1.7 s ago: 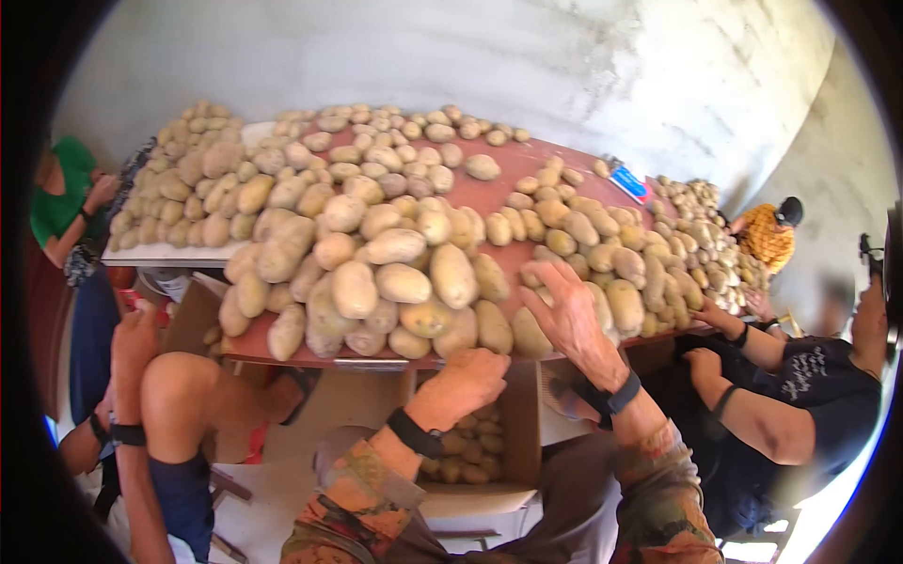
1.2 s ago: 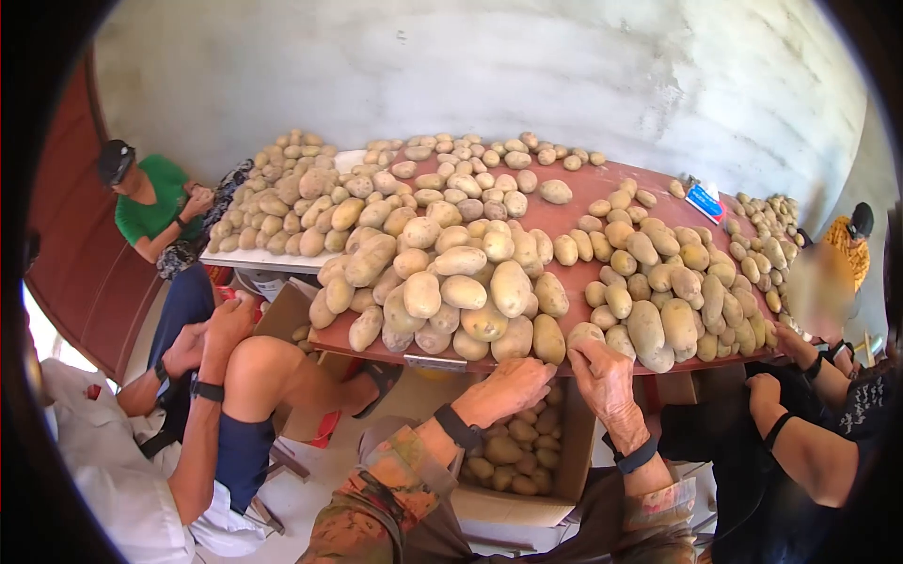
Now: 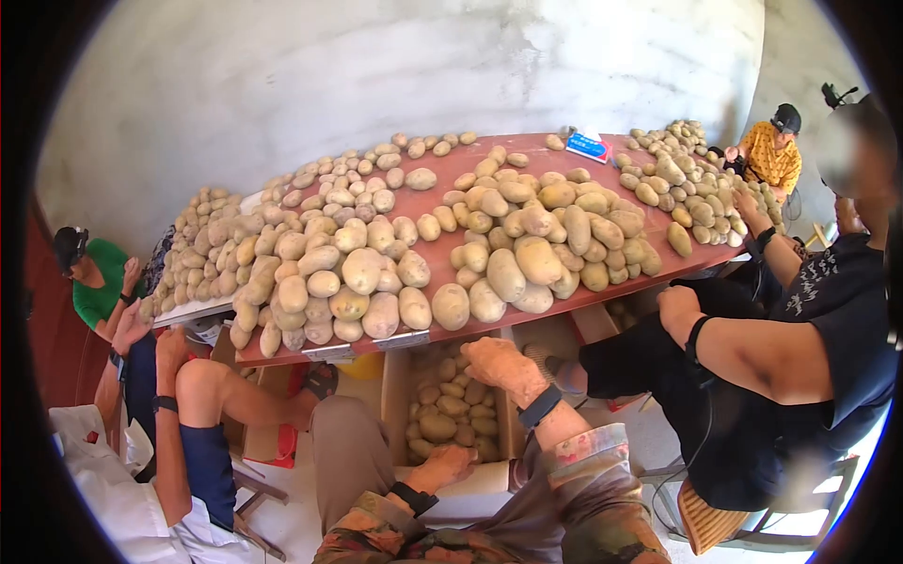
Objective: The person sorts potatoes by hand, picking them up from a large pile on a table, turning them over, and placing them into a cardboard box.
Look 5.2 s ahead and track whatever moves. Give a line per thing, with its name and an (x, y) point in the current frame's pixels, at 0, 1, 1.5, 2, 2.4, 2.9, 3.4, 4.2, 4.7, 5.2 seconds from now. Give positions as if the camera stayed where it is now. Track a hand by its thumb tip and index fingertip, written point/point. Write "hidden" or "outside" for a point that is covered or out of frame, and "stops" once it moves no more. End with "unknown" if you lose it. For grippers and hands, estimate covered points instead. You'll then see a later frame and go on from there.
small greenish-tan potato: (476, 257) (476, 257) (476, 257) (476, 257) (478, 254) (463, 234) (490, 227) (500, 234) stops
left hand: (473, 468)/(470, 461) (459, 401)/(456, 398) (440, 286)/(438, 275) (480, 270)/(474, 240) (477, 274)/(483, 245) (476, 238)/(465, 226) (499, 244)/(489, 214) (501, 243)/(492, 222) stops
right hand: (471, 370)/(473, 360) (474, 375)/(477, 364) (462, 363)/(461, 359) (451, 359)/(450, 354) (448, 357)/(447, 351) (445, 355)/(446, 353) (439, 354)/(436, 350) (438, 360)/(438, 357) (443, 358)/(439, 358) (443, 370)/(440, 358)

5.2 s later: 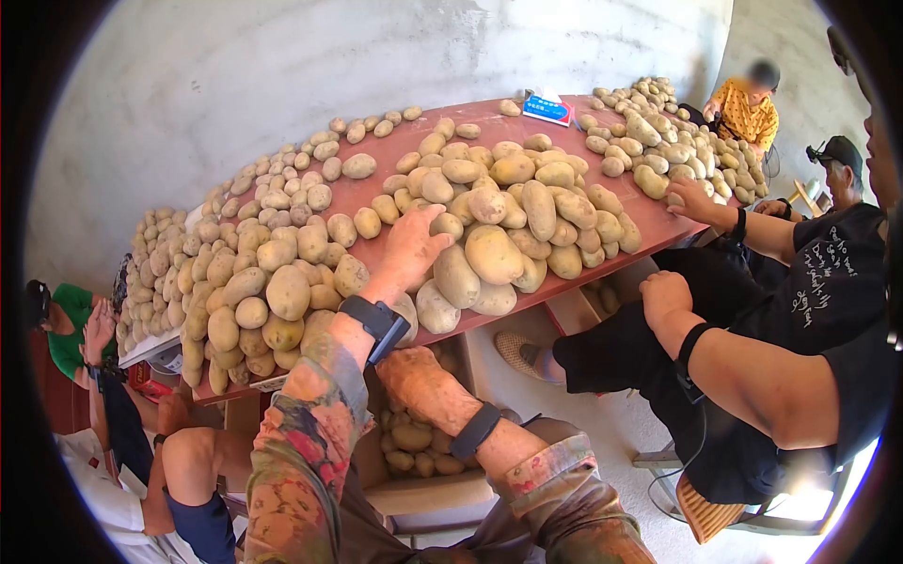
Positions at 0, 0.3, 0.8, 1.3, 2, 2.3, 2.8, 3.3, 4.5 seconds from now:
large round pale potato: (402, 317) (402, 317) (402, 317) (399, 315) (394, 307) (384, 296) (393, 256) (429, 196) (438, 190)
left hand: (448, 242)/(440, 208) (428, 241)/(423, 209) (413, 304)/(410, 289) (411, 337)/(405, 296) (404, 336)/(405, 285) (390, 298)/(378, 264) (405, 269)/(390, 227) (448, 224)/(429, 170) (447, 213)/(438, 166)
right hand: (397, 392)/(392, 379) (393, 381)/(391, 380) (393, 383)/(393, 383) (405, 387)/(404, 384) (414, 382)/(414, 382) (409, 379)/(407, 376) (405, 382)/(406, 380) (402, 386)/(401, 384) (399, 394)/(396, 385)

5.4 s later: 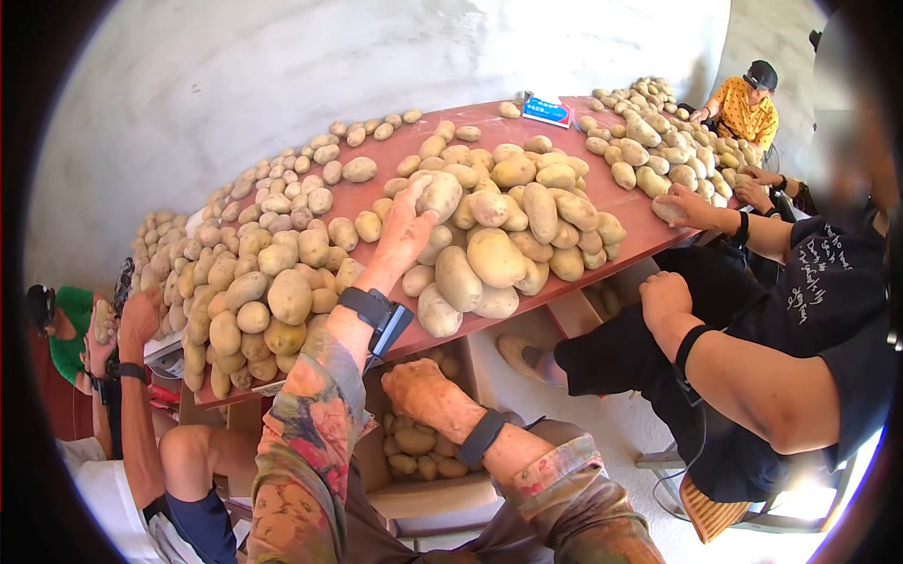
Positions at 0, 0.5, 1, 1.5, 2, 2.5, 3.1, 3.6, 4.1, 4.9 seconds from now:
oval tan potato: (351, 328) (351, 328) (351, 328) (351, 328) (351, 328) (353, 326) (368, 330) (376, 354) (389, 392) hidden
left hand: (434, 215)/(429, 175) (429, 211)/(417, 175) (374, 322)/(382, 304) (341, 372)/(352, 365) (344, 374)/(347, 355) (363, 375)/(348, 341) (365, 373)/(351, 334) (361, 368)/(354, 340) (366, 374)/(371, 367) (357, 367)/(363, 352)
right hand: (402, 399)/(399, 391) (403, 399)/(401, 392) (416, 398)/(414, 388) (395, 369)/(397, 359) (366, 335)/(368, 313) (352, 326)/(365, 307) (362, 331)/(374, 298) (351, 355)/(363, 340) (374, 398)/(366, 375) (366, 319)/(360, 299)

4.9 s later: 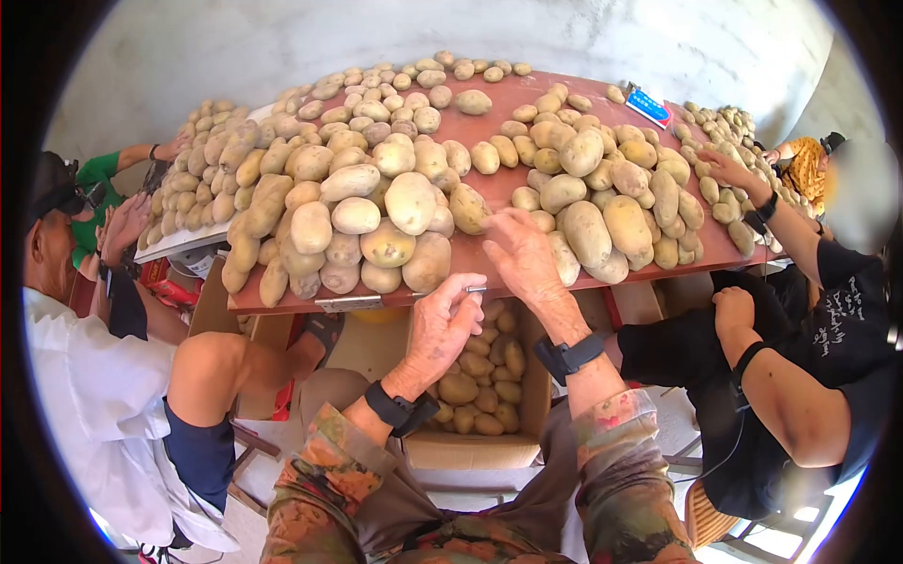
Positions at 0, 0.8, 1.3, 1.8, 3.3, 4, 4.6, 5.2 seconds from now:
oval blemished potato: (470, 209) (490, 211) (472, 225) (493, 254) (480, 406) stops
large oval yellow potato: (411, 203) (411, 203) (411, 203) (411, 203) (409, 202) (424, 219) (436, 219) (485, 340)
left hand: (476, 297)/(484, 282) (468, 295)/(479, 287) (474, 299)/(482, 291) (466, 317)/(471, 303) (485, 324)/(480, 323) (466, 312)/(471, 301) (463, 312)/(463, 308) (456, 322)/(454, 318)
right hand: (489, 249)/(487, 226) (483, 240)/(491, 214) (469, 253)/(472, 213) (501, 228)/(499, 235) (412, 246)/(398, 205) (447, 250)/(434, 194) (445, 227)/(445, 202) (473, 322)/(491, 330)

